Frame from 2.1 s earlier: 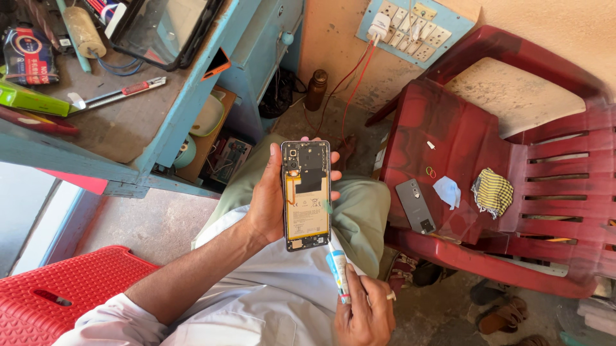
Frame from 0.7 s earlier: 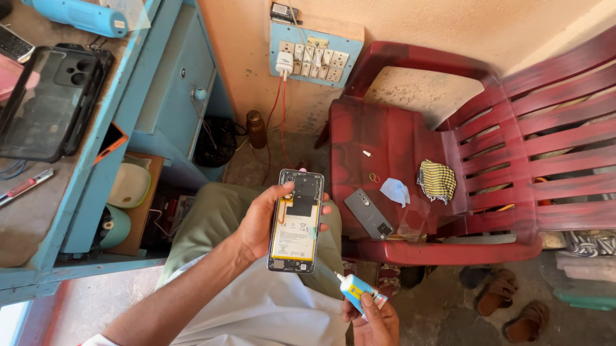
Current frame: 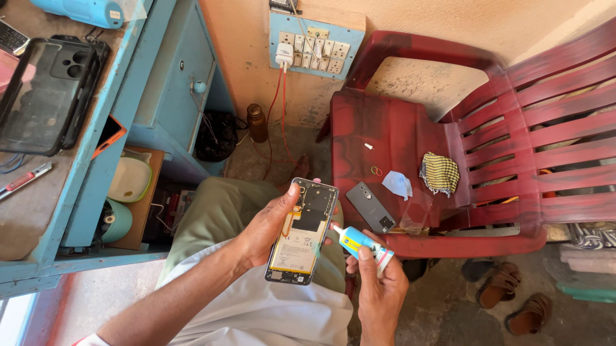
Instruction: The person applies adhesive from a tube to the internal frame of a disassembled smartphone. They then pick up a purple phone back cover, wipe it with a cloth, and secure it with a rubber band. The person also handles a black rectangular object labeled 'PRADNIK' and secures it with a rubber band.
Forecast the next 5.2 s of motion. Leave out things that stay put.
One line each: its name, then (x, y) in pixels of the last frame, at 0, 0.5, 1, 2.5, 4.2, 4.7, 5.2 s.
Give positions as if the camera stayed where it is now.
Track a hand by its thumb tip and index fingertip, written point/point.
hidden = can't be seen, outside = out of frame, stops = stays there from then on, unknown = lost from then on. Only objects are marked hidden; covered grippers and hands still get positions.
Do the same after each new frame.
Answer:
opened smartphone body: (301, 232) (297, 234) (298, 234) (296, 236) (371, 175) (379, 179) (382, 175)
blue and white glue tube: (364, 247) (362, 246) (355, 248) (374, 230) (461, 326) (445, 322) (431, 318)
left hand: (291, 183)/(328, 200) (287, 187)/(326, 200) (289, 189)/(326, 205) (279, 180)/(320, 186) (369, 183)/(379, 170) (374, 185)/(375, 177) (374, 172)/(387, 158)
right hand: (365, 250)/(365, 234) (361, 249)/(364, 233) (353, 249)/(360, 236) (376, 234)/(374, 217) (466, 321)/(457, 302) unknown

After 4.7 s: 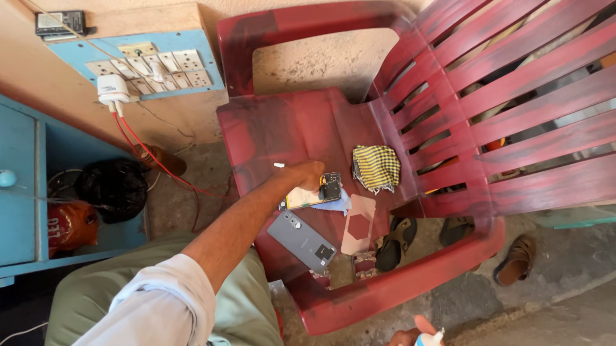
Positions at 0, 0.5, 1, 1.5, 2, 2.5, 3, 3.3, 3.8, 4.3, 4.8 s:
blue and white glue tube: (431, 340) (415, 336) (386, 319) (336, 313) outside outside outside outside (242, 313) outside outside
small white glue cap: (279, 164) (279, 164) (269, 195) (258, 230) outside outside outside outside outside outside outside
left hand: (315, 194)/(316, 181) (311, 179)/(321, 156) (286, 169)/(288, 165) (263, 237)/(268, 228) outside outside outside outside outside outside/(132, 333) (173, 341)/(176, 327)

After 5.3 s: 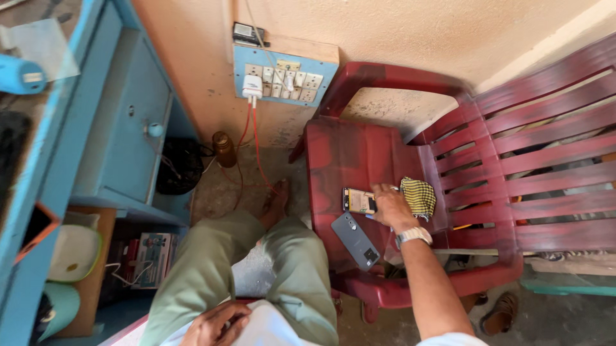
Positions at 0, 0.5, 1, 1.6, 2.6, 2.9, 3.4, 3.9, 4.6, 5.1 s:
opened smartphone body: (363, 202) (356, 204) (381, 168) (355, 214) (223, 285) (210, 289) (211, 305) (209, 309) (197, 325) (188, 333)
purple phone back cover with grey inside: (355, 240) (355, 240) (355, 240) (355, 240) (358, 240) (370, 215) (315, 322) (297, 280) (228, 292) (226, 295)
small light blue cloth: (385, 212) (377, 203) (369, 194) (346, 181) (347, 191) stops
left hand: (246, 319)/(247, 309) (239, 317)/(237, 306) (247, 295)/(251, 289) (315, 191)/(337, 211) (191, 257)/(253, 247) (185, 253)/(246, 242) (191, 261)/(247, 247) (187, 269)/(242, 250) (181, 293)/(231, 256) (175, 303)/(233, 261)
right hand: (374, 217)/(373, 183) (365, 224)/(353, 186) (387, 191)/(382, 151) (366, 218)/(349, 193) (357, 244)/(360, 225) (363, 213)/(366, 208) (326, 326)/(305, 301) (289, 326)/(302, 282) (200, 330)/(231, 288) (199, 333)/(227, 291)

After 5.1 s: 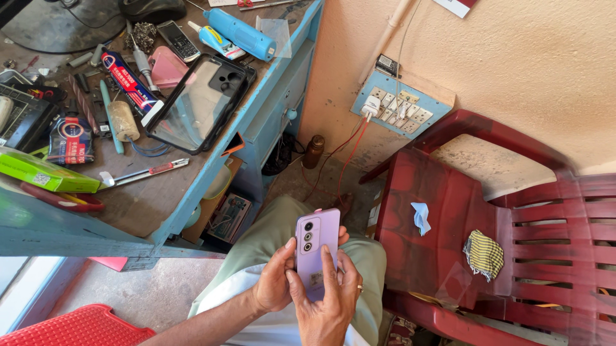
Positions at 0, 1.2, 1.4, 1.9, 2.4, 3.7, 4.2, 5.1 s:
opened smartphone body: (318, 254) (317, 265) (322, 277) (326, 285) (324, 287) (328, 245) (338, 243) (339, 254)
purple phone back cover with grey inside: (318, 254) (316, 265) (321, 276) (324, 284) (322, 287) (327, 245) (337, 242) (338, 253)
left hand: (292, 239)/(334, 228) (312, 249)/(324, 236) (321, 260)/(332, 248) (326, 267)/(338, 250) (323, 254)/(338, 244) (325, 239)/(331, 232) (322, 279)/(329, 249) (319, 290)/(327, 275)
right hand: (289, 275)/(324, 249) (332, 293)/(324, 284) (353, 270)/(345, 254) (357, 258)/(349, 249) (354, 260)/(345, 251) (343, 277)/(330, 278) (346, 277)/(336, 274) (348, 272)/(340, 270)

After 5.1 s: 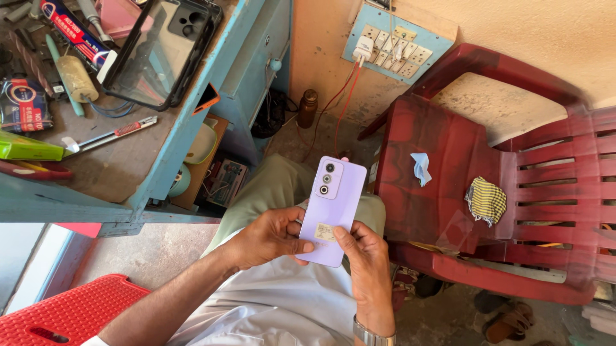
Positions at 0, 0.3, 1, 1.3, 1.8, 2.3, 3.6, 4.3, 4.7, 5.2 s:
opened smartphone body: (331, 211) (333, 215) (333, 217) (331, 214) (335, 216) (335, 215) (323, 242) (322, 256) (320, 260) (317, 260)
purple phone back cover with grey inside: (331, 211) (333, 215) (333, 217) (331, 214) (335, 216) (335, 215) (323, 242) (322, 256) (320, 260) (317, 260)
left hand: (311, 248)/(320, 233) (312, 250)/(321, 235) (311, 251)/(319, 237) (313, 248)/(319, 233) (314, 250)/(314, 239) (314, 250)/(315, 237) (311, 230)/(314, 230) (318, 222)/(324, 221) (325, 223)/(329, 222) (326, 222)/(330, 222)
right hand: (342, 229)/(334, 228) (349, 227)/(335, 227) (343, 230)/(333, 228) (342, 236)/(332, 228) (342, 239)/(333, 226) (340, 239)/(331, 223) (343, 233)/(331, 222) (349, 228)/(336, 216) (342, 232)/(330, 228) (348, 229)/(333, 223)

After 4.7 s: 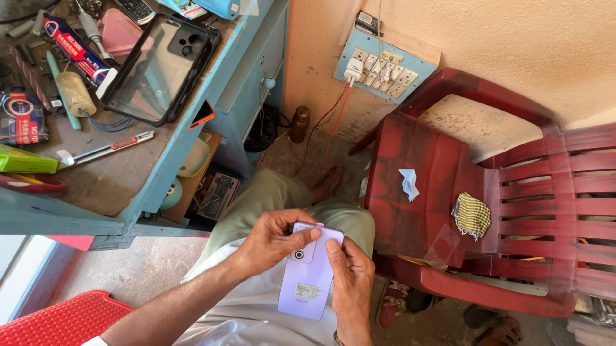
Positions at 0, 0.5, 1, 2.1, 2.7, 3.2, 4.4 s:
opened smartphone body: (311, 271) (308, 272) (306, 275) (298, 231) (300, 216) (306, 241) (305, 273)
purple phone back cover with grey inside: (311, 271) (308, 272) (306, 275) (298, 231) (300, 216) (306, 241) (305, 273)
left hand: (316, 235)/(320, 233) (317, 234)/(322, 233) (319, 239)/(321, 239) (291, 196)/(293, 191) (285, 186)/(286, 186) (296, 212)/(300, 213) (308, 246)/(304, 250)
right hand: (332, 243)/(321, 240) (338, 241)/(324, 234) (342, 240)/(325, 236) (319, 271)/(312, 258) (322, 256)/(313, 252) (334, 260)/(329, 242) (328, 242)/(316, 230)

